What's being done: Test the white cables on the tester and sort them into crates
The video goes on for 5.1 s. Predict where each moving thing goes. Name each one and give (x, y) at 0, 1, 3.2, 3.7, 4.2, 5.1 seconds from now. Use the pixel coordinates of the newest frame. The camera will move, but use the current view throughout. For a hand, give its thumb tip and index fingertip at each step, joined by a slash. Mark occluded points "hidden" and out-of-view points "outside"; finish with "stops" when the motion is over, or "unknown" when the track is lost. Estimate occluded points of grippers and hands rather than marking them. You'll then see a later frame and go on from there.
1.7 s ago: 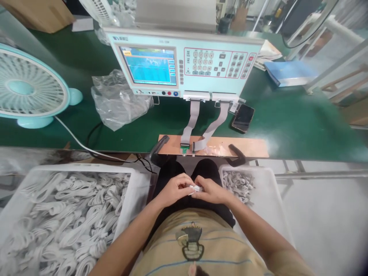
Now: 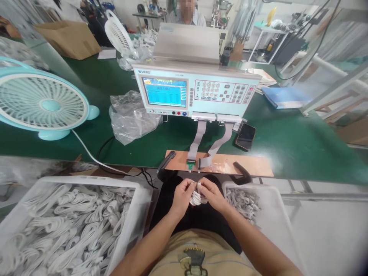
coiled white cable: (195, 197) (198, 188) (196, 188) (195, 186) (197, 194) hidden
coiled white cable: hidden hidden hidden hidden (184, 211) (203, 205)
left hand: (196, 184)/(195, 188) (191, 179)/(192, 186) (105, 244)/(109, 241) unknown
right hand: (200, 185)/(200, 190) (198, 175)/(198, 179) (198, 175)/(196, 178) (198, 174)/(195, 176) (200, 180)/(202, 186) (201, 212)/(202, 203)

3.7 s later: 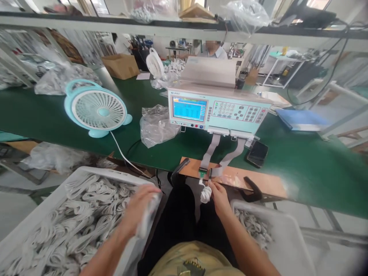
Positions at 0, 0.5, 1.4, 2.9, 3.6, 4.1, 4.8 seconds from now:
coiled white cable: (205, 194) (207, 202) hidden hidden hidden hidden hidden
coiled white cable: hidden (193, 216) (213, 213) (208, 196) stops
right hand: (210, 183)/(206, 185) (211, 188)/(212, 195) (210, 220)/(212, 211) (210, 185)/(208, 188) stops

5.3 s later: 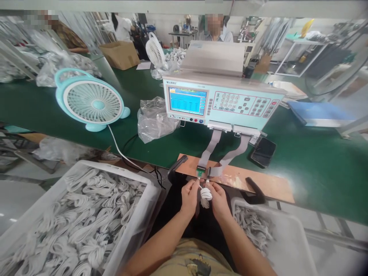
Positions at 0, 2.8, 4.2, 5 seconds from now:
coiled white cable: hidden (153, 219) (201, 220) (204, 197)
left hand: (198, 182)/(201, 189) (157, 184)/(159, 185) (200, 204)/(203, 201) (195, 198)/(200, 189)
right hand: (208, 184)/(205, 187) (208, 183)/(204, 184) (203, 207)/(201, 212) (207, 186)/(206, 188)

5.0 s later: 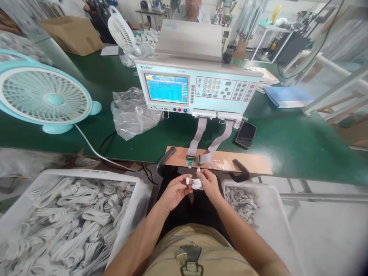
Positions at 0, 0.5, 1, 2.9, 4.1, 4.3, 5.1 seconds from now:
coiled white cable: hidden hidden hidden (69, 210) (197, 203) (204, 203) (195, 187)
left hand: (188, 186)/(191, 177) (189, 174)/(191, 179) (190, 171)/(190, 179) (79, 208)/(74, 207) (196, 189)/(197, 183) (204, 193)/(203, 186) (195, 177)/(195, 179)
right hand: (198, 173)/(197, 176) (198, 170)/(198, 173) (198, 170)/(197, 174) (196, 172)/(196, 171) (229, 200)/(228, 199) (207, 196)/(206, 197) (199, 175)/(196, 177)

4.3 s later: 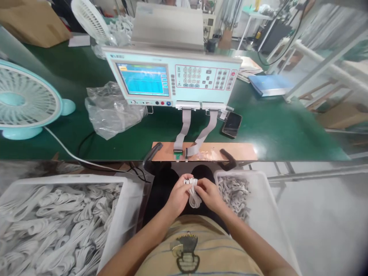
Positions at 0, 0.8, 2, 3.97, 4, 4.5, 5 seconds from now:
coiled white cable: (193, 193) (184, 179) (185, 176) (183, 176) (183, 177) (183, 182) hidden
coiled white cable: hidden hidden hidden (126, 229) (138, 221) (167, 208) (192, 197)
left hand: (192, 184)/(191, 177) (183, 170)/(183, 172) (178, 168)/(181, 171) (132, 192)/(136, 196) (146, 184)/(150, 189) unknown
right hand: (196, 187)/(196, 188) (187, 167)/(185, 170) (185, 163)/(185, 167) (184, 163)/(183, 165) (184, 163)/(183, 165) (183, 168)/(185, 173) (221, 188)/(221, 189)

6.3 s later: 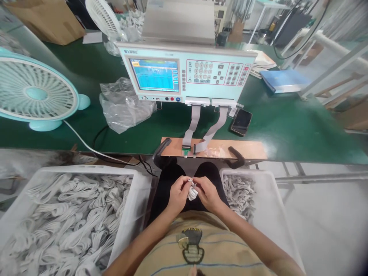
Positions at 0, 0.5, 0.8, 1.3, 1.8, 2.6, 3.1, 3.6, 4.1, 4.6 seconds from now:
coiled white cable: (192, 191) (193, 183) (193, 175) (195, 174) (191, 174) (189, 172) (189, 173) (189, 173) (191, 173) hidden
coiled white cable: hidden hidden hidden hidden hidden hidden hidden (95, 193) (179, 185) (187, 189)
left hand: (191, 183)/(192, 183) (192, 176)/(187, 180) (188, 172)/(191, 170) (188, 166)/(191, 169) (186, 160)/(189, 165) (187, 158)/(191, 162) (102, 200)/(106, 194) (107, 191)/(105, 184) (187, 158)/(188, 166) (185, 169)/(189, 170)
right hand: (197, 188)/(193, 179) (195, 168)/(193, 170) (196, 162)/(194, 165) (194, 161)/(194, 164) (194, 160)/(192, 162) (193, 159)/(192, 161) unknown

